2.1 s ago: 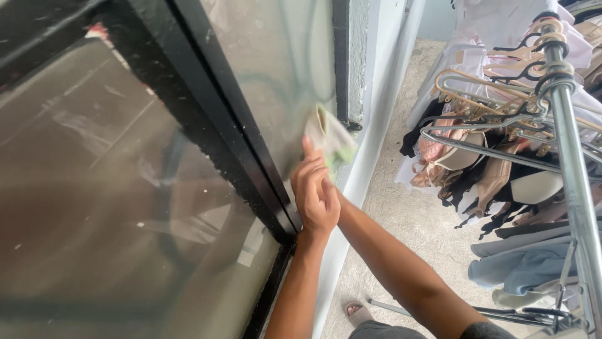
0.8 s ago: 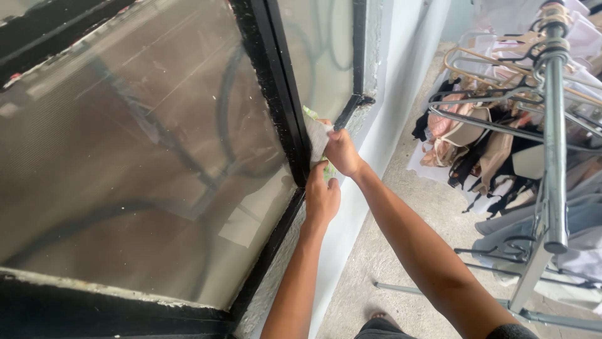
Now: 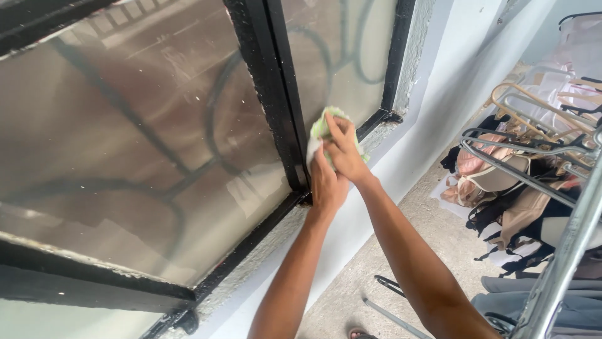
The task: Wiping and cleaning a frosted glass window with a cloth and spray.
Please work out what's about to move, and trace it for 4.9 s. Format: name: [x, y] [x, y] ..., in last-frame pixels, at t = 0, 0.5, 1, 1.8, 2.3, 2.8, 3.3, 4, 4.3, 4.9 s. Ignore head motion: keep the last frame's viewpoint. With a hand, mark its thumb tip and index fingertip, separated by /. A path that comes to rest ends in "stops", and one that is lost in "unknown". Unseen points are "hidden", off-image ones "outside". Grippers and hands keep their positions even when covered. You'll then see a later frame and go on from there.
green and white striped cloth: [328, 132] [343, 146] [352, 166] [350, 160] [352, 161] [354, 158] [359, 151] [336, 134] [332, 124] [319, 98]
left hand: [345, 160]/[322, 139] [351, 179]/[335, 161] [348, 212]/[339, 186] [367, 204]/[351, 181] [369, 205]/[352, 181] [362, 206]/[348, 182] [352, 197]/[336, 166] [348, 171]/[330, 148] [330, 168]/[311, 140] [307, 137]/[302, 133]
right hand: [327, 146]/[323, 116] [329, 161]/[328, 135] [326, 184]/[339, 153] [332, 174]/[342, 149] [336, 176]/[344, 149] [338, 174]/[334, 152] [349, 165]/[337, 149] [341, 149]/[332, 127] [323, 136]/[333, 102] [306, 108]/[323, 72]

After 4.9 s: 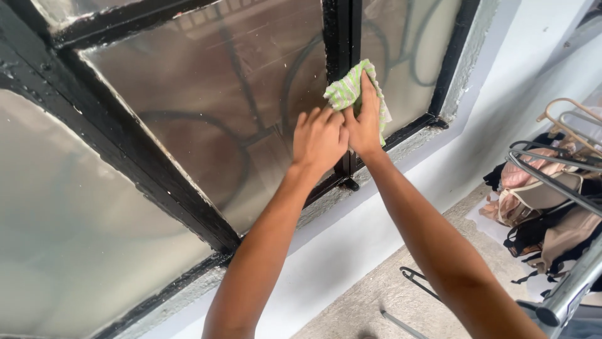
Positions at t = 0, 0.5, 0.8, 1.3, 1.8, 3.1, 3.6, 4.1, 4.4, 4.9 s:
green and white striped cloth: [359, 94] [359, 102] [368, 93] [368, 80] [389, 44] [385, 59] [381, 52] [379, 63] [381, 59] [377, 68]
left hand: [343, 127]/[340, 123] [338, 81]/[341, 71] [335, 73]/[342, 65] [341, 67]/[341, 54] [345, 70]/[344, 56] [350, 58]/[344, 52] [344, 64]/[345, 50] [356, 64]/[346, 47] [352, 62]/[345, 51] [346, 62]/[345, 53]
right hand: [346, 103]/[366, 71] [345, 96]/[355, 68] [339, 102]/[354, 65] [330, 92]/[350, 51] [341, 68]/[360, 22] [339, 87]/[344, 53] [343, 78]/[346, 54] [338, 74]/[363, 31] [363, 65]/[354, 33] [345, 66]/[353, 39]

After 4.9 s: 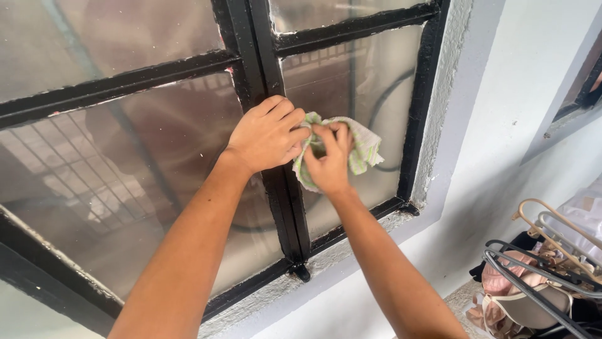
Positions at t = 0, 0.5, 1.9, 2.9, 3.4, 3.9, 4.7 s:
green and white striped cloth: [337, 147] [344, 135] [349, 142] [310, 161] [308, 145] [300, 133] [313, 149]
left hand: [298, 142]/[296, 134] [298, 140]/[293, 133] [295, 135]/[303, 107] [257, 94]/[238, 45] [258, 97]/[238, 47] [258, 95]/[240, 47] [249, 95]/[238, 49]
right hand: [306, 143]/[312, 120] [316, 139]/[323, 108] [314, 135]/[333, 103] [280, 165]/[282, 138] [277, 151]/[279, 119] [271, 137]/[266, 94] [285, 158]/[278, 119]

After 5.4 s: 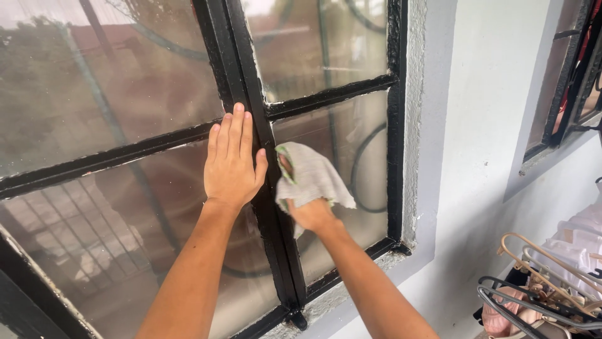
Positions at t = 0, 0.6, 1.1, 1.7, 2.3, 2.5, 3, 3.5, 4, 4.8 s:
green and white striped cloth: [310, 179] [348, 183] [357, 191] [316, 174] [302, 179] [323, 175] [326, 181] [307, 167] [305, 180] [302, 183]
right hand: [287, 185]/[289, 152] [314, 182]/[328, 147] [325, 186]/[336, 156] [283, 180]/[282, 144] [273, 187]/[267, 156] [299, 169]/[304, 141] [298, 176]/[301, 150] [275, 174]/[276, 145] [279, 176]/[273, 157] [271, 185]/[267, 152]

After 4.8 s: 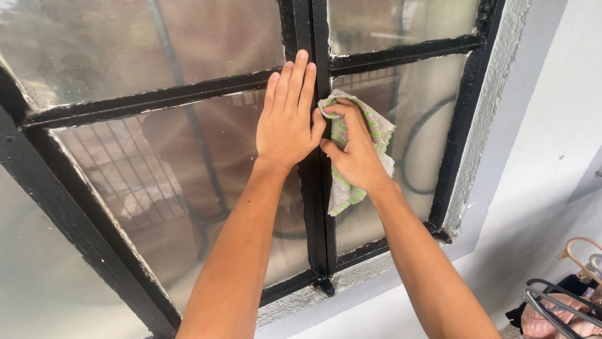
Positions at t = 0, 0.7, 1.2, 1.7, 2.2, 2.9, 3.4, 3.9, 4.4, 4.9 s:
green and white striped cloth: [359, 146] [356, 142] [351, 144] [351, 135] [348, 136] [344, 146] [345, 143] [349, 133] stops
left hand: [314, 112]/[309, 63] [316, 112]/[308, 63] [314, 112]/[307, 63] [313, 112]/[313, 70] [315, 112]/[327, 81] [314, 113]/[323, 75] [315, 112]/[322, 69] [317, 111]/[335, 78] [312, 112]/[310, 70] [315, 114]/[326, 80]
right hand: [323, 144]/[326, 106] [321, 143]/[333, 92] [330, 139]/[341, 88] [312, 122]/[316, 85] [351, 112]/[333, 86] [329, 116]/[330, 83] [328, 122]/[333, 80] [331, 124]/[335, 73] [345, 129]/[350, 73] [332, 130]/[327, 87]

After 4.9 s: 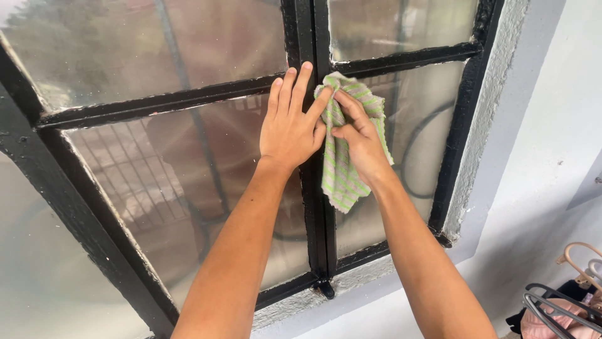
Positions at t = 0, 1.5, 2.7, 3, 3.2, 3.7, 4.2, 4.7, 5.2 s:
green and white striped cloth: [350, 141] [339, 156] [340, 163] [336, 165] [333, 180] [336, 168] [335, 167] [335, 160] [339, 168]
left hand: [319, 119]/[330, 86] [323, 119]/[317, 86] [313, 118]/[312, 107] [316, 119]/[314, 99] [313, 117]/[312, 109] [314, 116]/[313, 107] [313, 118]/[312, 109] [320, 119]/[312, 102] [316, 119]/[314, 111]
right hand: [336, 134]/[331, 92] [326, 128]/[332, 97] [327, 145]/[328, 114] [322, 156]/[324, 120] [328, 165]/[329, 130] [319, 162]/[331, 122] [319, 161]/[328, 121] [322, 147]/[336, 104] [326, 157]/[332, 120]

